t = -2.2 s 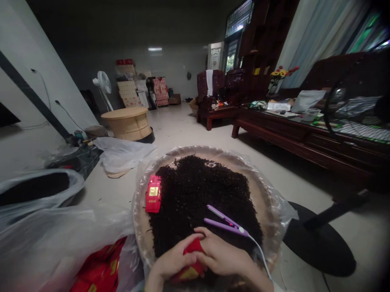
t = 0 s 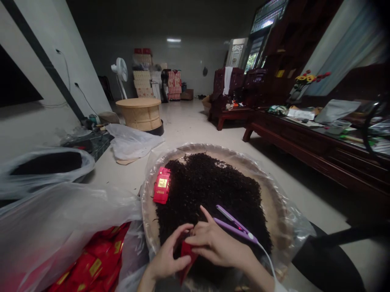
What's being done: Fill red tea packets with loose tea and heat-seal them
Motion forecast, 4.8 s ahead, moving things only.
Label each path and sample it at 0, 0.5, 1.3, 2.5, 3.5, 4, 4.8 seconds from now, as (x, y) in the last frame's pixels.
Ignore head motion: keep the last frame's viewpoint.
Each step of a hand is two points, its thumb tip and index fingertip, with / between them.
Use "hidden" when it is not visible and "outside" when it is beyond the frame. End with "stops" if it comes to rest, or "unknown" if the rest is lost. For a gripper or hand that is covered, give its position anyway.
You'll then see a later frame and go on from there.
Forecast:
red tea packet with gold label: (186, 260) (185, 257) (175, 243) (182, 232) (191, 232) (194, 223) (195, 228)
left hand: (190, 262)/(192, 228) (185, 260)/(182, 254) (175, 237)/(175, 240) (180, 226)/(185, 224) (187, 222)/(194, 223) (199, 232)/(190, 204) (191, 219)/(200, 224)
right hand: (191, 250)/(186, 255) (193, 262)/(188, 268) (191, 224)/(185, 204) (198, 225)/(197, 225) (198, 212)/(187, 203) (193, 218)/(196, 224) (195, 217)/(200, 220)

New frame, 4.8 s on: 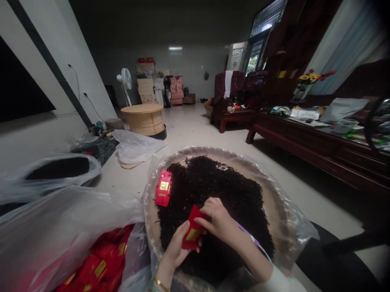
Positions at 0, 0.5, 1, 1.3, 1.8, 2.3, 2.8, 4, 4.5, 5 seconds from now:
red tea packet with gold label: (194, 229) (195, 229) (197, 233) (197, 235) (203, 239) (199, 233) (202, 235) (204, 249) (205, 254) (202, 250)
purple heat-sealing iron: (247, 234) (247, 234) (247, 234) (247, 234) (247, 234) (247, 234) (247, 234) (247, 234) (247, 234) (232, 223)
left hand: (190, 220)/(199, 225) (190, 221)/(201, 225) (191, 221)/(203, 231) (189, 219)/(207, 231) (195, 221)/(211, 229) (197, 216)/(201, 213) (201, 221)/(203, 220) (207, 229)/(206, 229) (214, 240)/(213, 237) (209, 238)/(210, 233)
right hand: (193, 217)/(198, 221) (199, 215)/(195, 210) (199, 235)/(201, 235) (206, 221)/(203, 217) (195, 213)/(201, 217) (197, 219)/(198, 208) (201, 224)/(208, 216) (204, 229)/(207, 230) (206, 228)/(207, 233) (230, 229)/(226, 214)

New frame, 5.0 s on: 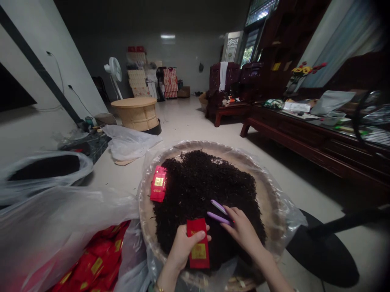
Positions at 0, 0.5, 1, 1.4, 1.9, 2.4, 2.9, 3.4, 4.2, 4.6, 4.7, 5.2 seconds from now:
purple heat-sealing iron: (227, 216) (213, 225) (212, 223) (210, 223) (208, 222) (208, 222) (210, 221) (230, 217) (245, 234) stops
left hand: (205, 232)/(205, 226) (213, 236)/(211, 228) (206, 227)/(203, 215) (202, 218)/(204, 217) (200, 216)/(203, 216) (200, 216)/(203, 217) (208, 228)/(206, 222) (193, 213)/(198, 216) (185, 213)/(193, 218) (173, 210)/(173, 205) (171, 207)/(171, 204) (157, 193)/(157, 188)
right hand: (225, 221)/(221, 207) (211, 235)/(206, 224) (208, 230)/(204, 226) (204, 226)/(203, 224) (200, 223)/(198, 222) (200, 223)/(198, 224) (202, 224)/(201, 223) (222, 216)/(224, 209) (207, 215)/(209, 225) (172, 219)/(171, 208) (181, 217)/(178, 209) (211, 224)/(206, 221)

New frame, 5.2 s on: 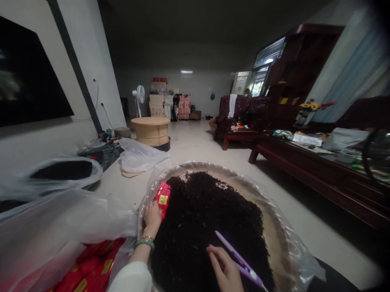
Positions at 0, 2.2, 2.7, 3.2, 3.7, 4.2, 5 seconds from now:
left hand: (159, 210)/(159, 204) (131, 207)/(141, 196) (153, 199)/(168, 201) unknown
right hand: (210, 253)/(205, 250) (261, 227)/(253, 209) (239, 245)/(234, 227) unknown

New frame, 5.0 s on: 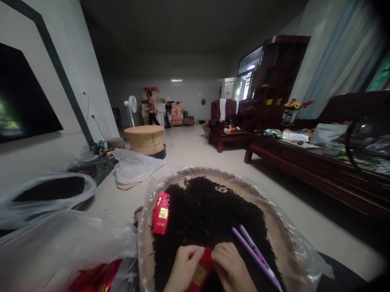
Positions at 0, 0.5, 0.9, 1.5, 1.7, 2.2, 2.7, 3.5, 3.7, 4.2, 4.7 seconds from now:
red tea packet with gold label: (202, 269) (209, 264) (209, 271) (204, 263) (201, 262) (183, 245) (175, 240) (193, 239) stops
handful of dark tea leaves: hidden hidden hidden hidden hidden hidden hidden (216, 229) (215, 226) (203, 225) (199, 225)
left hand: (204, 246)/(208, 262) (204, 253)/(210, 259) (207, 258)/(214, 262) (193, 272)/(204, 247) (190, 272)/(200, 247) (181, 252)/(180, 236) (176, 243)/(171, 231) (191, 247)/(190, 230) (193, 247)/(193, 229) (193, 246)/(192, 228) (193, 246)/(188, 227)
right hand: (215, 259)/(209, 267) (204, 271)/(198, 275) (206, 280)/(200, 280) (207, 251)/(193, 258) (203, 248)/(190, 262) (194, 223)/(194, 207) (184, 253)/(183, 231) (221, 211)/(213, 216) (226, 209)/(214, 212) (218, 210)/(198, 209) (205, 224)/(197, 220)

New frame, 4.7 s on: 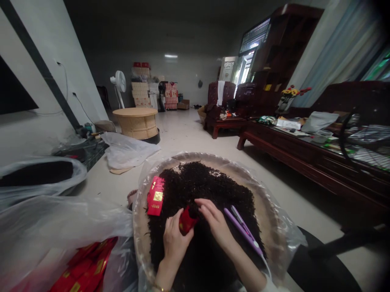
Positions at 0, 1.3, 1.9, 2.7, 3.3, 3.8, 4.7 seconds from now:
red tea packet with gold label: (188, 220) (196, 225) (186, 230) (182, 233) (185, 227) (181, 224) (195, 228)
left hand: (187, 226)/(182, 209) (188, 234)/(184, 228) (190, 229)/(185, 215) (183, 228)/(178, 214) (186, 227)/(182, 211) (185, 228)/(179, 214) (199, 236)/(197, 228)
right hand: (200, 207)/(191, 204) (201, 209)/(208, 221) (187, 228)/(184, 224) (197, 231)/(195, 227) (188, 216)/(184, 211) (201, 214)/(198, 208) (200, 216)/(202, 201)

